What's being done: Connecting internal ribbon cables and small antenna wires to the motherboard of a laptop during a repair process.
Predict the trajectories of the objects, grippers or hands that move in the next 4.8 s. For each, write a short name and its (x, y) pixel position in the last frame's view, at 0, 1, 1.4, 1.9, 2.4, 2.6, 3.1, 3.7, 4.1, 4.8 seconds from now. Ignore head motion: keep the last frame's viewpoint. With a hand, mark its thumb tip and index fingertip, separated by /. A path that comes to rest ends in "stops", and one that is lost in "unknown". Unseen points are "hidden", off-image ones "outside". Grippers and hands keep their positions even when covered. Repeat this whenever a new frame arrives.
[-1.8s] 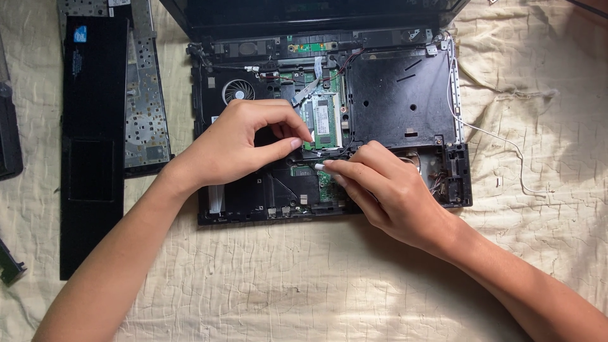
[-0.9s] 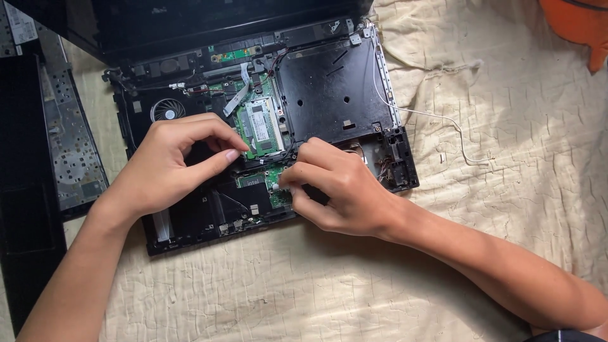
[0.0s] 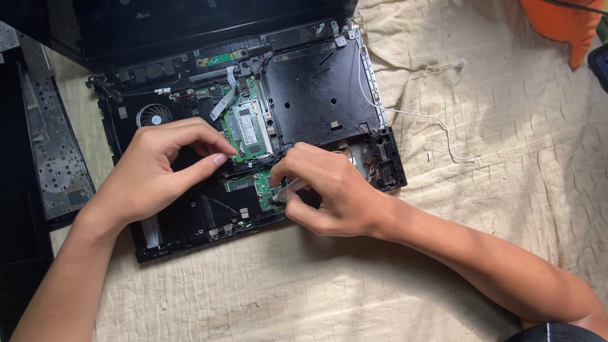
right hand: (294, 196)/(276, 185) (284, 200)/(276, 192) (270, 201)/(277, 199) (267, 203)/(266, 196) (270, 207)/(273, 201) (283, 209)/(268, 202) (284, 209)/(268, 199) (284, 202)/(269, 195) (284, 197)/(275, 192) (286, 200)/(267, 190)

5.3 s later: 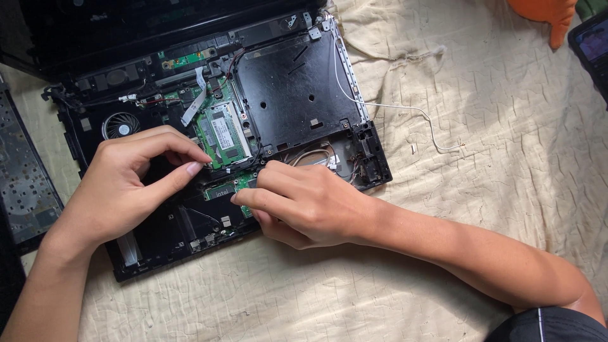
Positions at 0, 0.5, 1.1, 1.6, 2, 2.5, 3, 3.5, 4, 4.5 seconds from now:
small silver screwdriver: hidden (251, 201) (256, 201) (244, 203) (266, 198) (268, 201) (264, 205) (260, 205) hidden hidden
right hand: (258, 205)/(239, 196) (252, 203)/(244, 191) (247, 202)/(243, 195) (253, 203)/(233, 195) (260, 201)/(243, 192) (262, 204)/(244, 193) (253, 207)/(246, 199) (249, 207)/(248, 204) (260, 206)/(242, 204) (256, 215)/(233, 207)

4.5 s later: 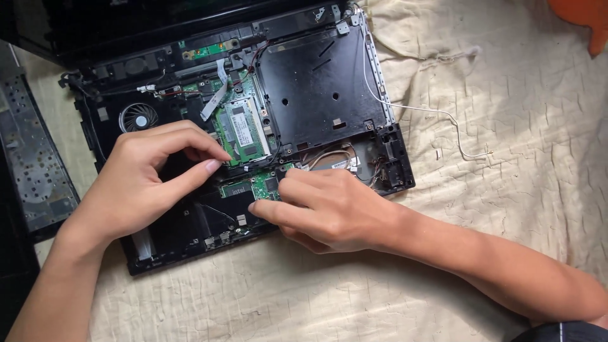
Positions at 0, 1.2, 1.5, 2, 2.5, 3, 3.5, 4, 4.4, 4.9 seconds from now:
small silver screwdriver: hidden (306, 181) (299, 190) (291, 194) (292, 218) (292, 201) (292, 190) (292, 178) (283, 188) hidden
right hand: (279, 213)/(257, 204) (289, 184)/(280, 160) (277, 196)/(287, 194) (273, 199)/(279, 192) (271, 210)/(270, 203) (279, 198)/(255, 185) (275, 203)/(271, 184) (291, 180)/(274, 166) (285, 187)/(269, 172) (275, 194)/(263, 181)

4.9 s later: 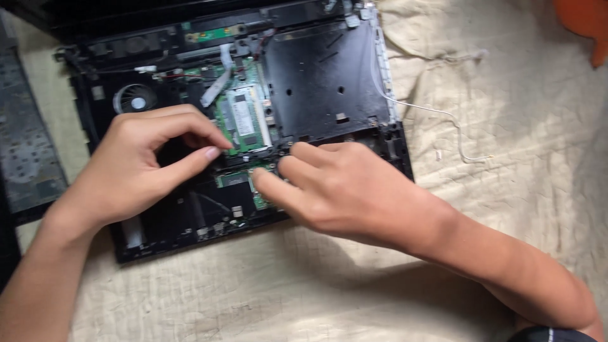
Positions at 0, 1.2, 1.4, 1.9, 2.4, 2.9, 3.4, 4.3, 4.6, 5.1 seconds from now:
small silver screwdriver: hidden hidden (291, 191) (297, 189) (295, 183) (328, 168) (334, 165) (343, 160) (347, 161) hidden
right hand: (281, 185)/(270, 171) (291, 181)/(285, 175) (291, 185)/(271, 170) (291, 188)/(264, 168) (301, 193)/(278, 179) (326, 176)/(317, 165) (352, 178)/(345, 169) (358, 178)/(353, 173) (367, 181)/(352, 170) (358, 184)/(344, 170)

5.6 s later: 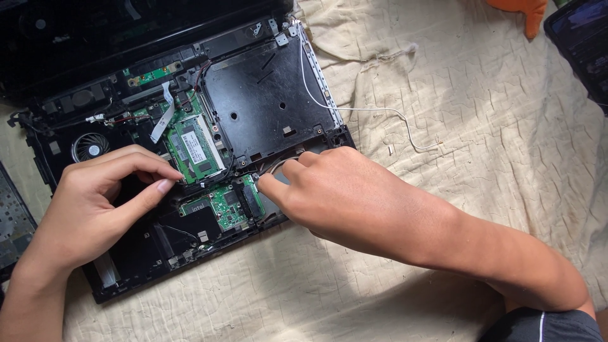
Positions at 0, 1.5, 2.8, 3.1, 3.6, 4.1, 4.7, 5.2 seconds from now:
right hand: (307, 195)/(288, 184) (314, 199)/(287, 184) (354, 154)/(350, 157) (345, 157)/(346, 161) (343, 157)/(333, 158) (341, 154)/(338, 161) (345, 156)/(331, 158) (348, 162)/(328, 161)

